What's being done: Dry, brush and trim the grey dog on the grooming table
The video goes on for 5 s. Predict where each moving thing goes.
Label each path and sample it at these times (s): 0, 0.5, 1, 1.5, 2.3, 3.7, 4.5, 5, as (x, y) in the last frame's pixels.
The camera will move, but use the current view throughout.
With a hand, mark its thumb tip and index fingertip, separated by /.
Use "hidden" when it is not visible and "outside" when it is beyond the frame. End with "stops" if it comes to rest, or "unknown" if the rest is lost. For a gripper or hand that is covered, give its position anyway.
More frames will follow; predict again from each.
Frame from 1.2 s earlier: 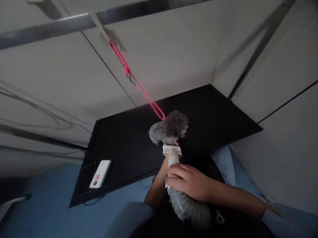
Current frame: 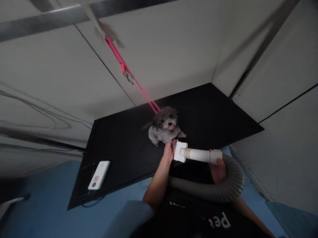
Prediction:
grey dryer hose with white nozzle: hidden (214, 151) (204, 118) (182, 119) (193, 152) (182, 163) (184, 163) (193, 166)
small grey dog: (164, 128) (167, 123) (167, 132) (162, 134) (160, 139) (158, 134) (160, 132) (161, 131)
left hand: (174, 139)/(174, 141) (159, 123)/(160, 121) (170, 132)/(166, 121) (165, 133)/(161, 121) (158, 131)/(156, 135) (152, 151)/(142, 149) unknown

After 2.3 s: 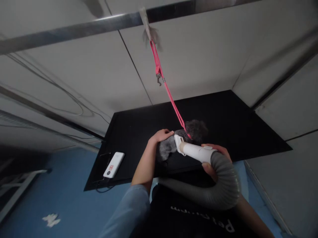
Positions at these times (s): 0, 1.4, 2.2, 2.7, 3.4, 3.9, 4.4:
grey dryer hose with white nozzle: (218, 161) (201, 169) (202, 170) (212, 175) (179, 211) (185, 187) (220, 164)
small grey dog: (175, 140) (172, 134) (174, 133) (175, 132) (178, 130) (179, 129) (181, 127)
left hand: (174, 132)/(171, 135) (164, 150)/(155, 147) unknown
right hand: (201, 165)/(207, 149) (191, 173)/(194, 159) (191, 172)/(195, 159) (200, 177)/(206, 162) (169, 199)/(169, 199) (178, 187)/(173, 178) (209, 162)/(213, 152)

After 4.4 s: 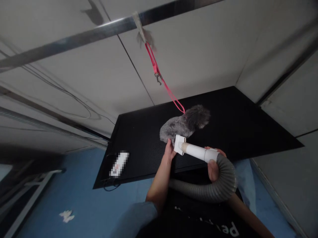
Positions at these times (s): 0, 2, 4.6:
grey dryer hose with white nozzle: (222, 162) (198, 184) (206, 186)
left hand: (171, 136)/(177, 136) (155, 138)/(169, 136) (186, 150)/(182, 145)
right hand: (210, 160)/(214, 150) (186, 189)/(190, 170) (184, 190)/(188, 169)

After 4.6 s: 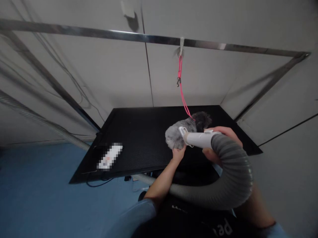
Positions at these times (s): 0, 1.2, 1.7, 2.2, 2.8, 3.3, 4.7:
grey dryer hose with white nozzle: (220, 143) (222, 151) (226, 161) (227, 164) (227, 165) (241, 172) (212, 149)
small grey dog: (184, 129) (184, 131) (183, 131) (184, 130) (184, 129) (188, 127) (193, 128)
left hand: (185, 145)/(181, 141) (170, 138)/(173, 137) (175, 140)/(173, 140) (179, 139)/(178, 138) (175, 135)/(181, 137) (177, 132)/(190, 138) (174, 134)/(177, 138)
right hand: (202, 151)/(207, 135) (211, 157)/(212, 143) (219, 157)/(218, 153) (220, 157)/(218, 154) (220, 158)/(217, 156) (228, 170)/(230, 161) (201, 156)/(206, 140)

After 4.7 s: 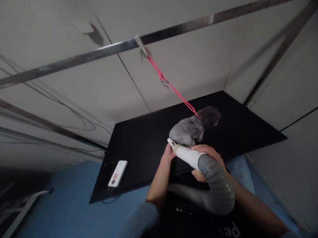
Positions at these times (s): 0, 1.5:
grey dryer hose with white nozzle: (206, 165) (239, 114)
small grey dog: (192, 128) (183, 125)
left hand: (174, 139)/(176, 143) (188, 126)/(184, 118)
right hand: (194, 173)/(196, 154) (227, 116)/(231, 110)

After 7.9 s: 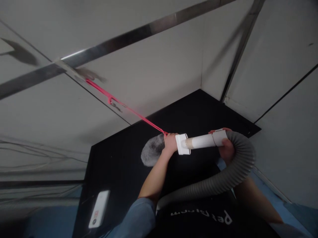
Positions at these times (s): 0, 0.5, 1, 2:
small grey dog: (157, 148) (155, 153) (154, 153) (153, 155)
left hand: (178, 138)/(177, 138) (174, 139)/(175, 142) (174, 149)/(176, 152) (170, 151)/(175, 146)

